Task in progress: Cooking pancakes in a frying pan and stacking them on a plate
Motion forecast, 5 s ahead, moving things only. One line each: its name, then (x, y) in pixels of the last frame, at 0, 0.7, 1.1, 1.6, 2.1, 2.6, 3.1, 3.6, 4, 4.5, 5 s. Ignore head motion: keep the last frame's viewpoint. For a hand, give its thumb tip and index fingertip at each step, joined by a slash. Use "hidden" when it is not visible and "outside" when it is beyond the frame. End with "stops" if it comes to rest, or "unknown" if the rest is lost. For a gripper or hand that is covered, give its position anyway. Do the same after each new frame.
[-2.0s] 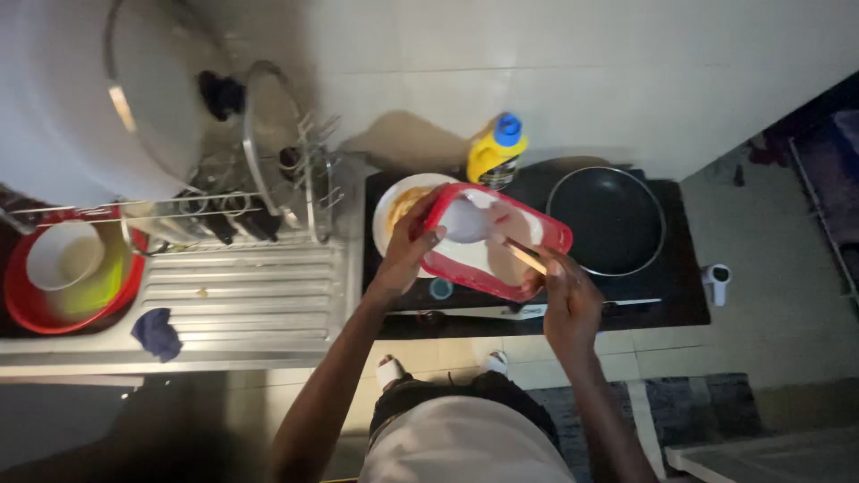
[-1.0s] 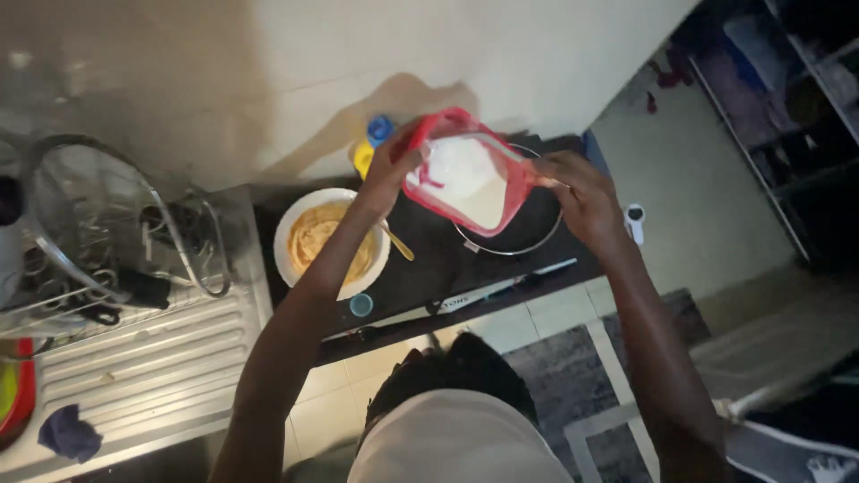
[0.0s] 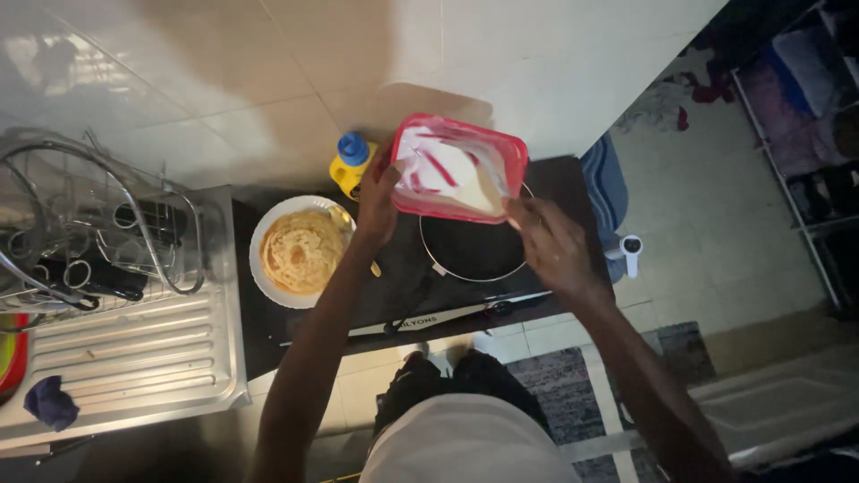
red rectangular plastic container: (456, 170) (449, 184) (446, 174) (434, 191) (409, 191) (404, 193) (419, 199) (425, 200) (430, 200) (437, 209) (438, 199)
metal serving spoon: (493, 172) (436, 218) (432, 205) (482, 222) (455, 215) (450, 218) (465, 228) (453, 208) (461, 193) (428, 212) (446, 184)
left hand: (404, 162)/(398, 131) (387, 163)/(393, 132) (389, 152)/(396, 132) (375, 183)/(372, 155) (342, 187)/(352, 169) (339, 187)/(349, 169) (360, 191)/(365, 176) (363, 192)/(359, 162) (369, 190)/(368, 159) (385, 188)/(391, 165) (383, 182)/(388, 158)
right hand: (517, 216)/(508, 194) (467, 267)/(445, 248) (478, 262)/(458, 242) (527, 250)/(523, 238) (537, 285)/(529, 269) (491, 314)/(501, 321) (495, 285)/(521, 257) (507, 230)/(498, 208) (513, 218)/(500, 204) (471, 218)/(461, 209) (504, 208)/(481, 197)

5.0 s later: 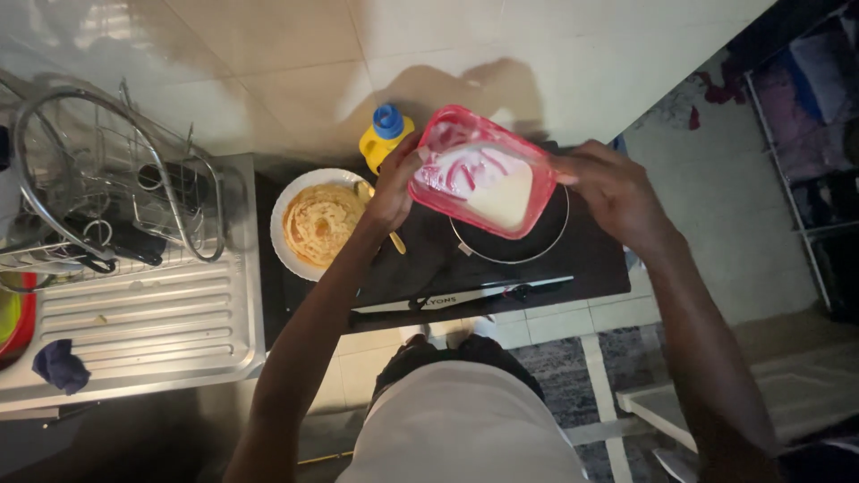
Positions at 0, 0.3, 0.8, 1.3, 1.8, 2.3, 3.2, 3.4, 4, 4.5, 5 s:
red rectangular plastic container: (482, 172) (483, 164) (484, 156) (482, 157) (491, 148) (488, 133) (485, 134) (487, 134) (493, 126) (503, 127) (511, 125)
metal serving spoon: (507, 152) (515, 158) (522, 143) (498, 161) (494, 165) (540, 121) (544, 133) (553, 134) stops
left hand: (428, 151)/(432, 127) (428, 144)/(430, 121) (428, 137)/(428, 112) (427, 140)/(426, 115) (440, 128)/(435, 104) (442, 118)/(431, 86) (433, 124)/(418, 93) (443, 123)/(423, 88) (454, 122)/(438, 79) (466, 123)/(453, 76) (473, 126)/(464, 72)
right hand: (565, 179)/(544, 166) (582, 190)/(570, 170) (579, 180)/(576, 169) (529, 185)/(517, 166) (552, 183)/(538, 171) (583, 182)/(569, 170) (581, 180)/(571, 174) (598, 182)/(579, 168) (590, 183)/(568, 166) (580, 171)/(595, 198) (595, 183)/(590, 160)

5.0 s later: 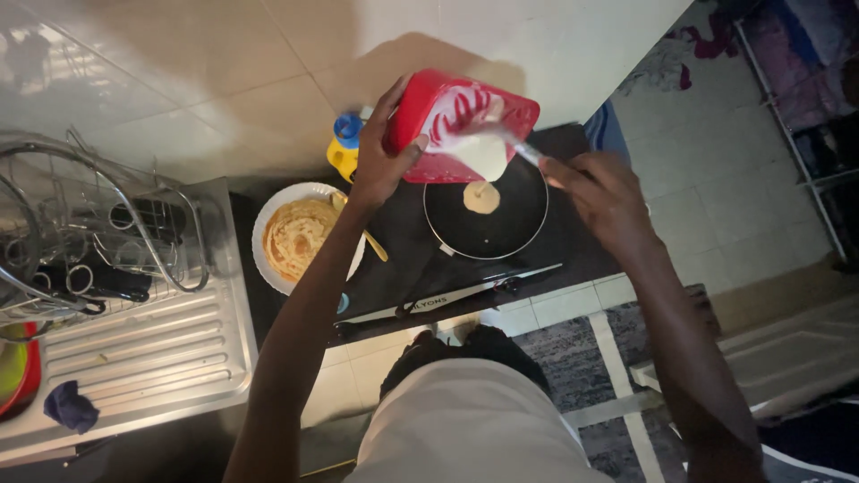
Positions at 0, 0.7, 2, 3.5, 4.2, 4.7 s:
red rectangular plastic container: (462, 129) (465, 123) (494, 138) (480, 133) (483, 133) (475, 129)
metal serving spoon: (507, 140) (528, 138) (548, 158) (533, 164) (539, 162) (546, 154)
left hand: (424, 135)/(405, 81) (447, 148)/(428, 78) (474, 191)/(470, 107) (448, 177)/(431, 114) (455, 177)/(439, 115) (458, 180)/(425, 116)
right hand: (557, 177)/(546, 157) (561, 183)/(536, 158) (563, 177)/(584, 228) (560, 211)/(557, 198) (575, 212)/(558, 193) (579, 207)/(573, 192)

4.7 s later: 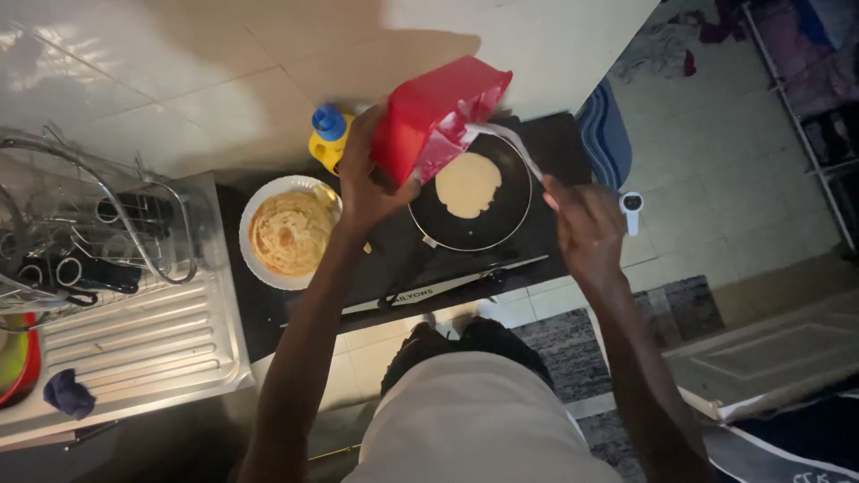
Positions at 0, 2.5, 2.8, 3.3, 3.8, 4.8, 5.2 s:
red rectangular plastic container: (438, 119) outside outside hidden hidden hidden hidden
metal serving spoon: (514, 144) outside outside hidden hidden hidden hidden
left hand: (423, 171)/(385, 107) outside outside (69, 354)/(34, 303) (180, 405)/(192, 378) (260, 383)/(247, 367) (227, 371)/(220, 351)

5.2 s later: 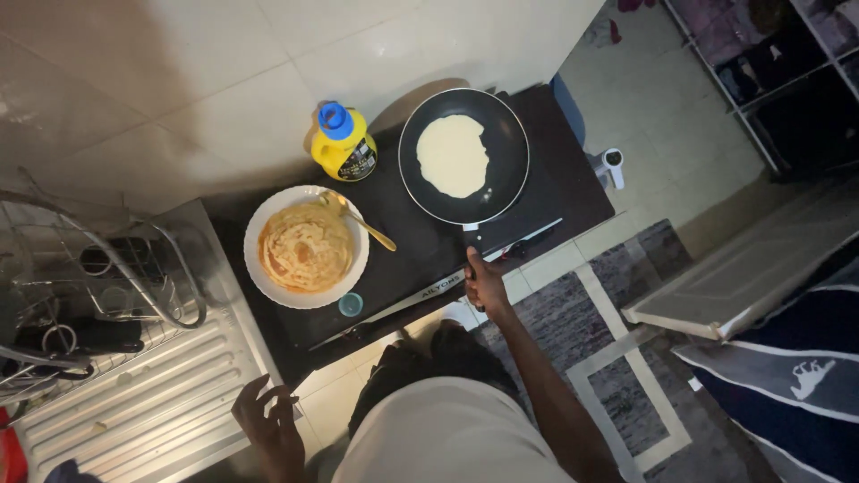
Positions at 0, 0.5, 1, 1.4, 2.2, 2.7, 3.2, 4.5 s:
black frying pan: (464, 156) (456, 164) (462, 164) (469, 168) (465, 168) (468, 169) stops
left hand: (280, 399)/(268, 379) (286, 387)/(278, 367) (283, 389)/(279, 365) (286, 381)/(280, 364) (281, 389)/(275, 368) (285, 385)/(284, 372) (284, 383)/(286, 369) (281, 391)/(286, 378)
right hand: (470, 249)/(469, 276) (466, 255)/(465, 282) (471, 253)/(471, 280) (476, 253)/(476, 284) (476, 254)/(479, 285) (479, 256)/(481, 287) (479, 256)/(481, 286) (484, 262)/(483, 288)

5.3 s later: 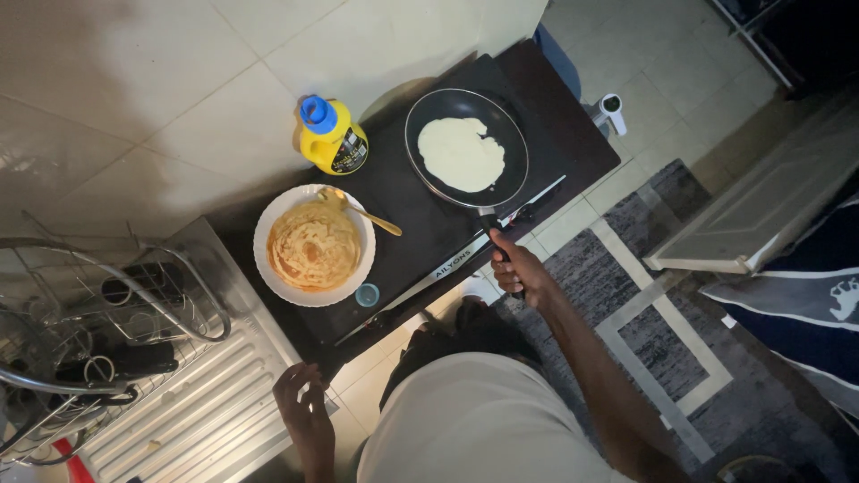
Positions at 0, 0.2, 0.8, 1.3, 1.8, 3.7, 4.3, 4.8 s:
black frying pan: (467, 148) (466, 147) (468, 150) (474, 149) (490, 158) (492, 144) (482, 137) (483, 130)
left hand: (313, 383)/(317, 367) (313, 383)/(317, 368) (318, 379)/(320, 365) (322, 372)/(323, 360) (321, 364)/(320, 352) (344, 358)/(350, 348) (387, 350)/(395, 339) (385, 355)/(391, 341)
right hand: (493, 231)/(501, 258) (494, 230)/(502, 257) (495, 234)/(502, 265) (503, 240)/(507, 267) (519, 242)/(526, 272) (525, 239)/(539, 262) (494, 225)/(496, 251) (475, 221)/(473, 246)

